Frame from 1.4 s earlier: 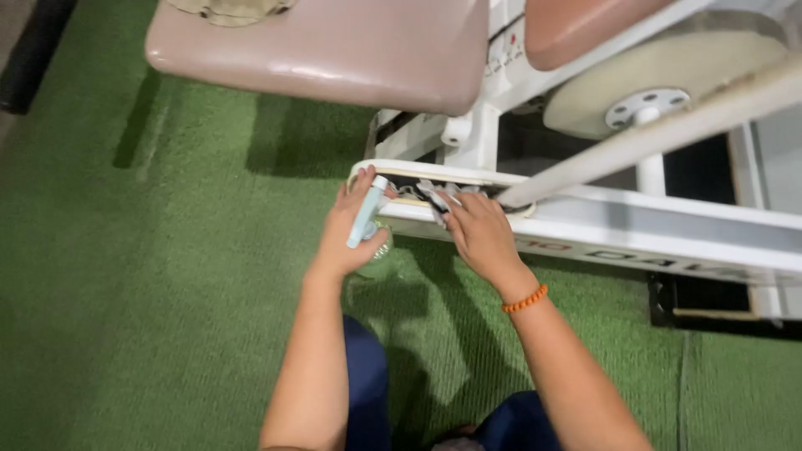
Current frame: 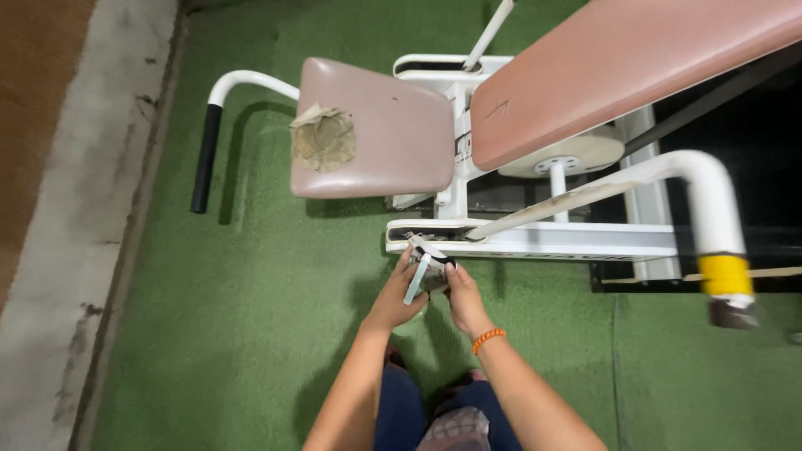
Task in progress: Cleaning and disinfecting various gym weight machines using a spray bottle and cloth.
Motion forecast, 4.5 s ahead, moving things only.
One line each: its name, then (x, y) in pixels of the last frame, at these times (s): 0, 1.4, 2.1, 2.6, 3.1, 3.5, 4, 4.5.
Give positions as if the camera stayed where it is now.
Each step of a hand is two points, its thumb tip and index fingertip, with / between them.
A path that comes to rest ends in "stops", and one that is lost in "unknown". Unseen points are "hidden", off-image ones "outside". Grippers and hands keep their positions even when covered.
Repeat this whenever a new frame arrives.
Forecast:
green spray bottle with light blue trigger head: (416, 283) (381, 227) (222, 207) (265, 183) (267, 190) (281, 193) (338, 211) (343, 323)
grey cloth with black and white trim: (434, 267) (432, 229) (322, 206) (310, 183) (296, 179) (311, 191) (358, 224) (353, 348)
dirty olive-beige rag: (323, 137) (323, 137) (323, 137) (323, 137) (335, 218) (308, 251) (340, 243) (315, 361)
left hand: (428, 293)/(430, 262) (395, 241)/(388, 197) (231, 214)/(243, 189) (280, 193)/(285, 180) (273, 198)/(288, 174) (283, 201)/(301, 185) (331, 221)/(363, 211) (329, 331)/(362, 342)
right hand: (448, 265)/(440, 258) (471, 217)/(454, 217) (354, 198)/(342, 196) (341, 181)/(334, 184) (325, 219)/(340, 226) (334, 226)/(337, 234) (349, 252)/(358, 250) (334, 358)/(357, 369)

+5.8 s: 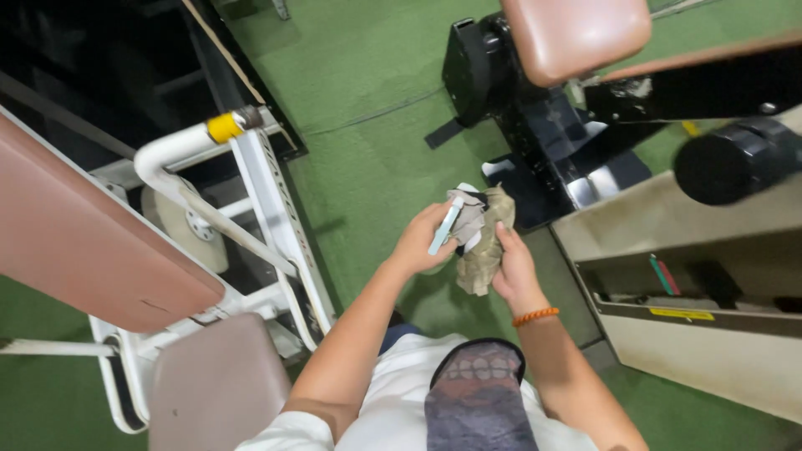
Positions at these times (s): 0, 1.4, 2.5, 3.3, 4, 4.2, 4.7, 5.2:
green spray bottle with light blue trigger head: (444, 233) outside outside outside outside outside outside outside
grey cloth with black and white trim: (467, 218) outside outside outside outside outside outside outside
dirty olive-beige rag: (485, 244) outside outside outside outside outside outside outside
left hand: (453, 245)/(458, 206) outside outside outside outside outside outside outside
right hand: (501, 224)/(496, 216) outside outside outside outside outside outside outside

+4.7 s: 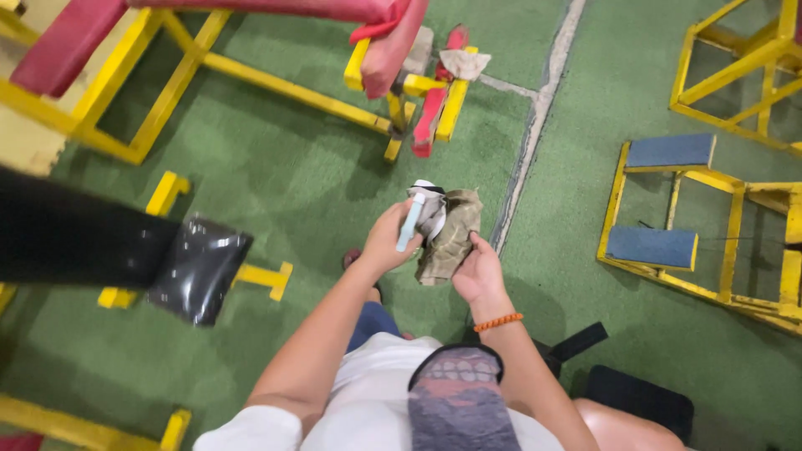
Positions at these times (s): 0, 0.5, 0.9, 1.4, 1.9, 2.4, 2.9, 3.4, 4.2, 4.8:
green spray bottle with light blue trigger head: (410, 227) (436, 157) (429, 127) (425, 124) (355, 198) (241, 431) outside outside outside outside
grey cloth with black and white trim: (429, 210) (455, 140) (443, 110) (433, 99) (352, 158) (250, 351) outside outside outside outside
dirty olive-beige rag: (452, 237) (473, 172) (484, 124) (492, 102) (492, 102) hidden hidden hidden hidden hidden
left hand: (421, 240)/(416, 212) (445, 169)/(441, 133) (441, 133)/(430, 112) (439, 124)/(423, 105) (372, 196)/(340, 163) (259, 412)/(201, 412) outside outside outside outside
right hand: (474, 231)/(458, 224) (495, 166)/(481, 164) (497, 109)/(495, 123) (459, 84)/(434, 104) (356, 165)/(354, 161) (234, 339)/(236, 341) outside outside outside outside

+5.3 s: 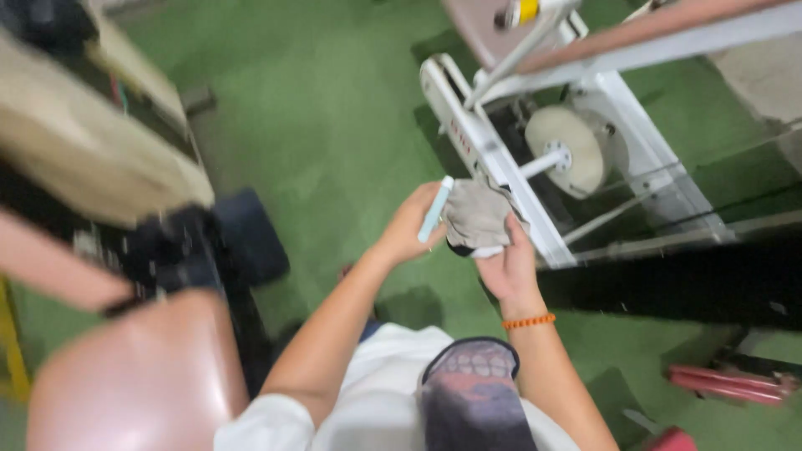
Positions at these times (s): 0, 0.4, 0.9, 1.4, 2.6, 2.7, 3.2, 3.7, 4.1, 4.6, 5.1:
green spray bottle with light blue trigger head: (435, 214) (436, 139) (517, 100) (625, 33) (636, 68) (629, 72) (627, 101) (642, 141) (626, 161) (613, 144) (629, 126)
grey cloth with black and white trim: (480, 217) (519, 139) (630, 87) (679, 45) (684, 150) (667, 157) (620, 178) (586, 204) (584, 221) hidden hidden
left hand: (444, 228)/(450, 190) (437, 151)/(452, 116) (516, 109)/(542, 80) (633, 40)/(653, 20) (643, 75)/(665, 77) (629, 82)/(655, 80) (615, 107)/(647, 110) (632, 145)/(649, 160) (620, 175)/(670, 198) (601, 149)/(647, 173) (612, 140)/(661, 152)
right hand: (515, 210)/(494, 201) (553, 132)/(545, 124) (597, 93)/(617, 95) (690, 36)/(692, 52) (686, 158)/(697, 157) (669, 166)/(671, 167) (630, 181)/(623, 187) (564, 203)/(593, 209) (578, 194)/(597, 219) (535, 208)/(545, 230) (538, 194)/(541, 212)

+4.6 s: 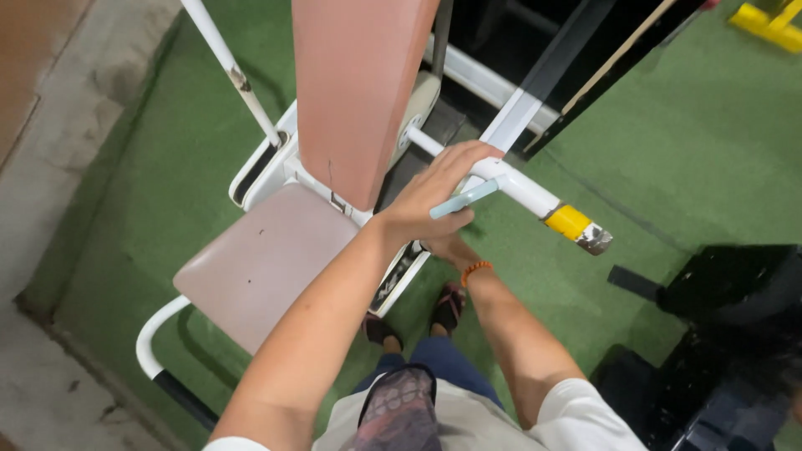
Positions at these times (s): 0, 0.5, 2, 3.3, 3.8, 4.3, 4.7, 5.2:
green spray bottle with light blue trigger head: (459, 204) (445, 202) (436, 171) (494, 136) (488, 143) (447, 175) (377, 217) (248, 309)
grey cloth with black and white trim: hidden hidden (440, 220) (566, 107) (529, 117) (503, 136) (513, 109) (351, 261)
left hand: (466, 212)/(499, 151) (465, 208)/(499, 151) (448, 168)/(482, 112) (494, 150)/(526, 91) (494, 158)/(516, 96) (459, 178)/(454, 112) (394, 215)/(385, 178) (260, 307)/(247, 273)
right hand: (433, 231)/(438, 207) (432, 238)/(434, 222) (454, 205)/(437, 191) (560, 125)/(567, 109) (517, 121)/(549, 124) (502, 100)/(516, 132) (504, 121)/(518, 102) (336, 249)/(354, 241)

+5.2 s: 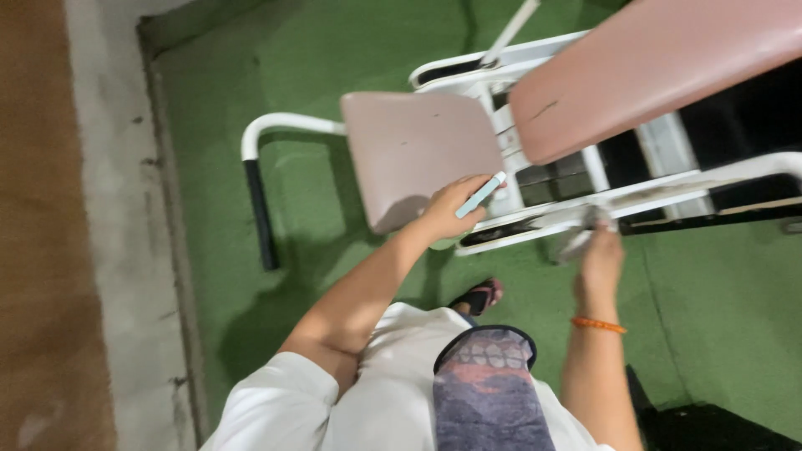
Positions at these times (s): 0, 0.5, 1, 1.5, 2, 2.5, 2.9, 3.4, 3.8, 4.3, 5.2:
green spray bottle with light blue trigger head: (469, 207) (316, 202) (228, 164) (200, 167) (230, 199) (267, 167) (275, 116) (297, 86) (306, 69) outside outside
grey cloth with black and white trim: (583, 234) (385, 212) (332, 187) (292, 180) (321, 220) (304, 177) (308, 156) (316, 152) (321, 133) (304, 47) (404, 2)
left hand: (481, 213)/(496, 179) (332, 204)/(338, 170) (242, 164)/(239, 125) (214, 165)/(215, 130) (241, 200)/(250, 168) (276, 171)/(283, 143) (283, 119)/(302, 105) (301, 92)/(323, 83) (311, 74)/(334, 69) outside outside
right hand: (597, 217)/(588, 221) (403, 191)/(395, 193) (341, 159)/(328, 164) (298, 151)/(293, 157) (336, 196)/(334, 201) (318, 151)/(310, 156) (330, 146)/(327, 149) (337, 144)/(331, 149) (339, 128)/(334, 131) (318, 39)/(317, 49) outside/(431, 5)

